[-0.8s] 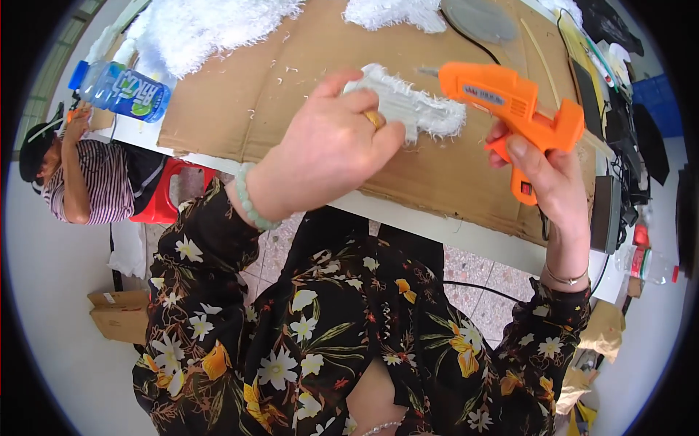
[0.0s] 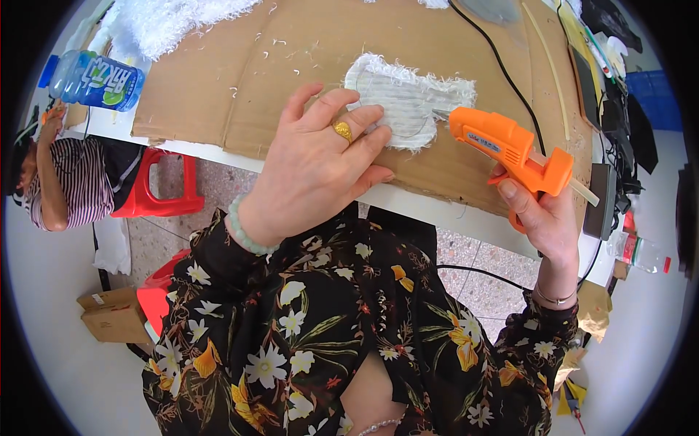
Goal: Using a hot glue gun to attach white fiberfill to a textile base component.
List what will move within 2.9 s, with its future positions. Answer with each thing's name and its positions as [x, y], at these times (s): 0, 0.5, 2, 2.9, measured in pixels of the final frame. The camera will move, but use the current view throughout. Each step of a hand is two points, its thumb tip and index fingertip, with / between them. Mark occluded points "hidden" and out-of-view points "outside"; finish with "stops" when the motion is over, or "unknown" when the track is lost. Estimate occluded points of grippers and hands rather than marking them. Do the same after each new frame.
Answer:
orange hot glue gun: [507, 147] [505, 144] [505, 159] [481, 151]
right hand: [498, 185]/[495, 170] [497, 180]/[499, 169] [502, 191]/[510, 185] [479, 190]/[481, 158]

